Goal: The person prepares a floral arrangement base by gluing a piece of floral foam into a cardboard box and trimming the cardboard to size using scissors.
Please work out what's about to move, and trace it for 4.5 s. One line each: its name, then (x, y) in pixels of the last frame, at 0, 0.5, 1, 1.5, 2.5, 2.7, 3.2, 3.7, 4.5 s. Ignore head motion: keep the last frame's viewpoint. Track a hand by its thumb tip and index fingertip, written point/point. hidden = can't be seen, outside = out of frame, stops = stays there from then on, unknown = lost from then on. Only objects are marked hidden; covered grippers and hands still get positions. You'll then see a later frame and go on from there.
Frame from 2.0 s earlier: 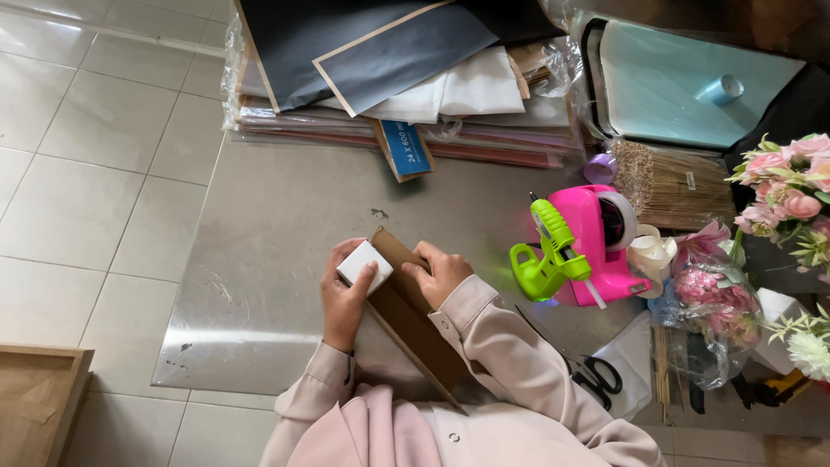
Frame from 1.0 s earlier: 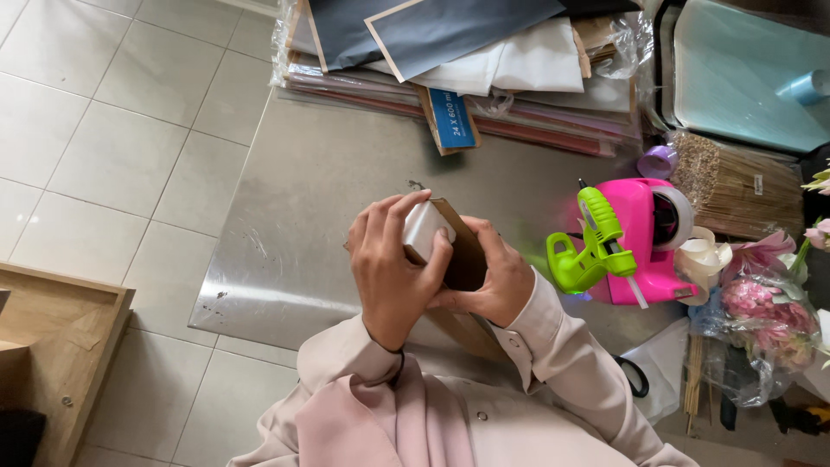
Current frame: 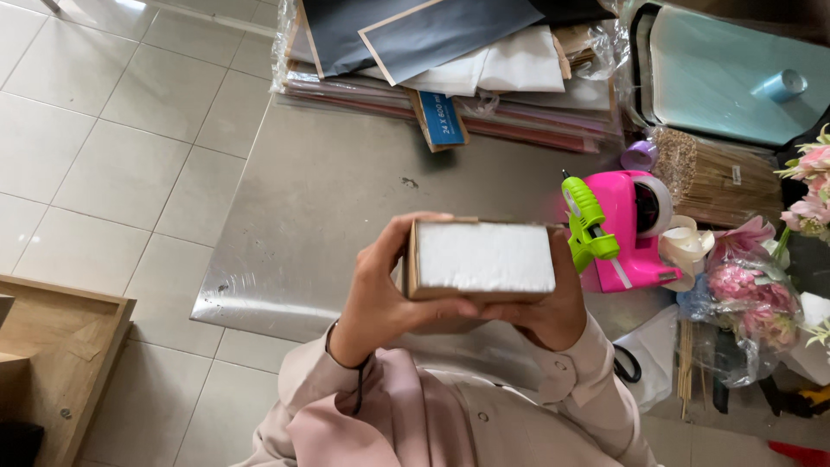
white foam block: (484, 258) (530, 193) (557, 191) (644, 278) (592, 223) (541, 236) (407, 212) (430, 172) (432, 168)
folded brown cardboard box: (472, 288) (481, 277) (500, 275) (541, 279) (507, 227) (476, 232) (467, 237) (476, 247) (499, 238)
green hot glue gun: (586, 224) (586, 224) (586, 224) (586, 224) (586, 224) (586, 224) (586, 224) (588, 226) (625, 315)
left hand: (476, 323)/(442, 221) (495, 289)/(471, 219) (512, 304)/(488, 259) (505, 338)/(511, 272) (547, 318)/(501, 242) (572, 318)/(557, 260) (441, 267)/(373, 175) (360, 187)/(370, 173) (403, 176)/(398, 155)
right hand: (477, 324)/(515, 248) (513, 255)/(547, 212) (546, 247)/(565, 211) (619, 321)/(616, 254) (559, 281)/(618, 232) (520, 296)/(583, 249) (630, 292)/(649, 293) (566, 242)/(591, 230) (710, 426)/(661, 450)

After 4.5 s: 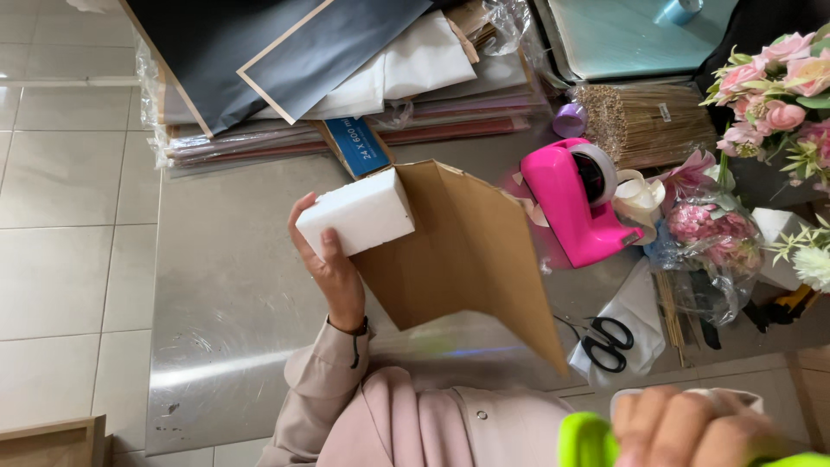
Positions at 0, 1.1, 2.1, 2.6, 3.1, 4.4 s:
white foam block: (355, 215) (391, 268) (403, 240) (445, 244) (450, 247) (430, 239)
folded brown cardboard box: (454, 253) (545, 275) (518, 239) (495, 255) (510, 231) (501, 200)
green hot glue gun: (610, 444) (558, 330) (558, 329) (548, 317) stops
left hand: (325, 237)/(314, 209) (351, 296)/(347, 231) (371, 268)/(342, 223) (452, 278)/(418, 231) (440, 272)/(424, 246) (426, 266)/(391, 244)
right hand: outside (528, 339)/(510, 311) (539, 335)/(519, 333) (527, 337)/(505, 323) (528, 324)/(522, 308) (534, 315)/(519, 312)

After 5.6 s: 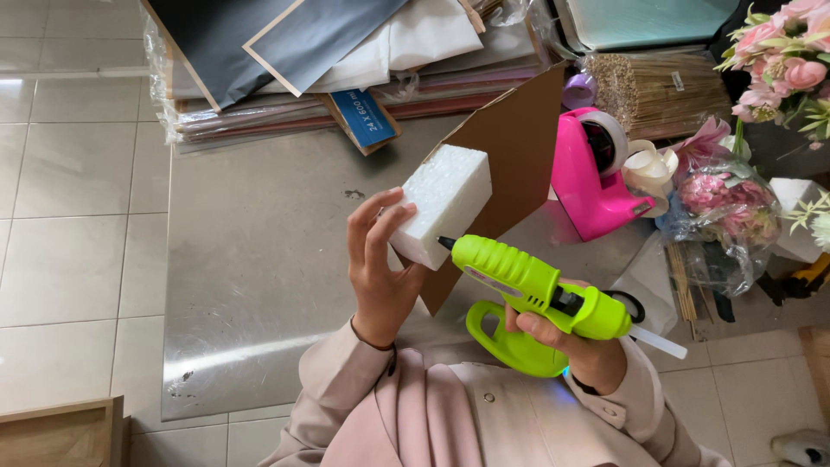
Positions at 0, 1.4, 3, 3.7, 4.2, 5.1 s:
white foam block: (440, 205) (314, 193) (423, 280) (443, 255) (458, 225) (461, 252)
folded brown cardboard box: (499, 169) (460, 187) (498, 300) (494, 256) (495, 238) (412, 254)
green hot glue gun: (532, 298) (553, 249) (563, 187) stops
left hand: (436, 237)/(409, 213) (348, 226)/(278, 197) (402, 313)/(389, 302) (442, 293)/(425, 283) (449, 282)/(439, 254) (478, 297)/(479, 287)
right hand: (521, 325)/(512, 320) (568, 238)/(593, 223) (526, 379)/(509, 343) (513, 339)/(513, 333) (492, 315)/(506, 320) (520, 320)/(518, 286)

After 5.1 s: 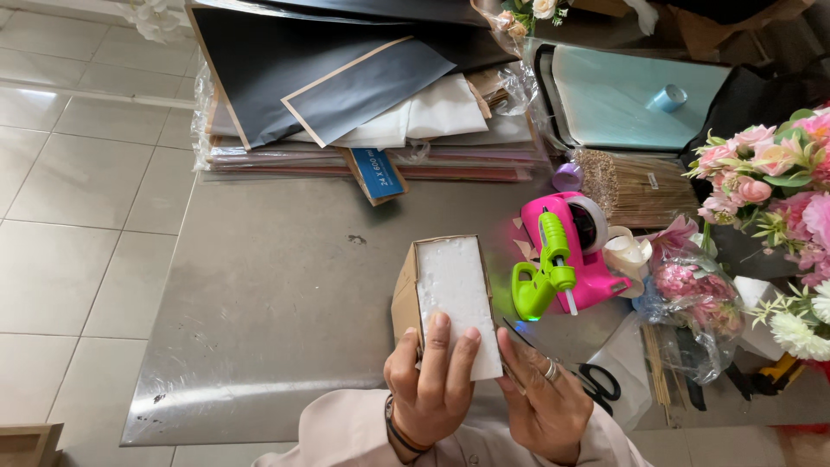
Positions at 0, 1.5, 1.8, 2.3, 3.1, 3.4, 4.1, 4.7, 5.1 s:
white foam block: (455, 305) (480, 327) (502, 309) (494, 263) hidden hidden hidden hidden hidden
folded brown cardboard box: (410, 301) (468, 339) (472, 339) (462, 321) (432, 326) (457, 315) (443, 299) (445, 289) (445, 289)
blue and brown cardboard strip: (376, 173) (376, 173) (376, 173) (376, 173) (376, 173) (376, 173) (376, 173) (370, 178) (408, 206)
left hand: (467, 350)/(468, 339) (481, 393)/(438, 264) (484, 377)/(461, 282) (467, 341)/(449, 280) (420, 297)/(415, 291) (448, 316)/(433, 301) (424, 288)/(400, 290) (372, 192)/(358, 207) (417, 296)/(409, 301)
right hand: (503, 378)/(504, 344) (508, 382)/(526, 298) (534, 366)/(543, 283) (518, 311)/(526, 256) (459, 372)/(452, 348) (473, 367)/(468, 348) (480, 380)/(472, 363) (492, 369)/(481, 357) (494, 341)/(479, 307)

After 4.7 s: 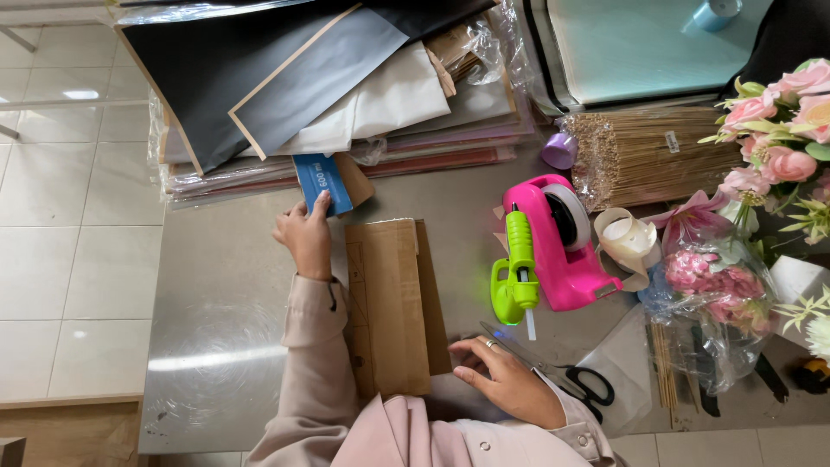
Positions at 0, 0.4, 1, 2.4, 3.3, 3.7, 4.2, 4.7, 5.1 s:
white foam block: hidden hidden hidden (331, 323) (318, 213) (337, 242) (368, 294) hidden hidden
folded brown cardboard box: (392, 306) (392, 306) (391, 301) (372, 364) (375, 305) (377, 326) (394, 349) (354, 333) (349, 311)
blue and brown cardboard strip: (322, 183) (330, 233) (450, 284) (423, 346) (418, 278) (430, 263) (458, 279) (492, 304) (420, 374)
left hand: (326, 197)/(322, 210) (355, 324)/(355, 324) (401, 276)/(347, 245) (356, 392)/(279, 315) (339, 263)/(270, 232) (374, 302)/(274, 254) (409, 356)/(292, 320) (337, 287)/(291, 252) (437, 366)/(430, 368)
right hand: (459, 377)/(453, 361) (442, 362)/(437, 319) (446, 333)/(456, 277) (442, 392)/(434, 351) (419, 317)/(420, 264) (439, 327)/(442, 280) (461, 337)/(460, 310) (513, 308)/(508, 297) (435, 377)/(436, 356)

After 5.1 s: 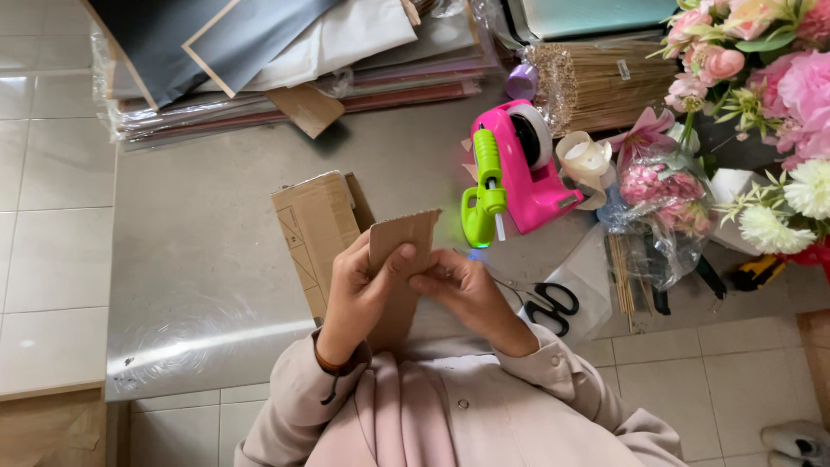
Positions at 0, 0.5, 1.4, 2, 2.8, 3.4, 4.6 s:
green hot glue gun: (485, 189) (485, 189) (455, 169) stops
blue and brown cardboard strip: (399, 272) (329, 285) (313, 285) (318, 280) (400, 271) (409, 263) (427, 259)
black-handled scissors: (539, 302) (539, 302) (539, 302) (527, 300) (544, 297) (460, 275) (469, 250)
left hand: (416, 261)/(409, 266) (311, 262)/(327, 254) (299, 270)/(324, 262) (298, 256)/(328, 239) (350, 202)/(372, 195) (370, 191)/(387, 190) (416, 209)/(411, 241)
right hand: (414, 286)/(413, 269) (478, 249)/(521, 204) (478, 193)/(486, 189) (556, 322)/(549, 290) (547, 353)/(538, 308) (474, 323)/(449, 250) (460, 297)/(466, 269)

